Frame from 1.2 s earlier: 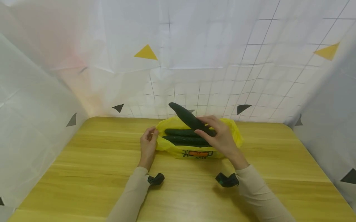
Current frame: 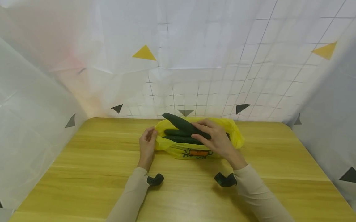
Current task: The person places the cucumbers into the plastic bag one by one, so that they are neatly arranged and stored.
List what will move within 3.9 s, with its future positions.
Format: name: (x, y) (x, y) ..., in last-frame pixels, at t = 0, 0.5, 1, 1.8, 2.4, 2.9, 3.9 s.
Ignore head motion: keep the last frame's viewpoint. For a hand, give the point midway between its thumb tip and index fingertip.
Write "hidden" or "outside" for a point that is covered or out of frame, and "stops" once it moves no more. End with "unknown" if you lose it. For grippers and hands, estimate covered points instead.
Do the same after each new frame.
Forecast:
dark green cucumber: (192, 130) (193, 134) (193, 137) (194, 139) (196, 141) stops
right hand: (196, 131) (192, 134) (190, 135) (190, 139) stops

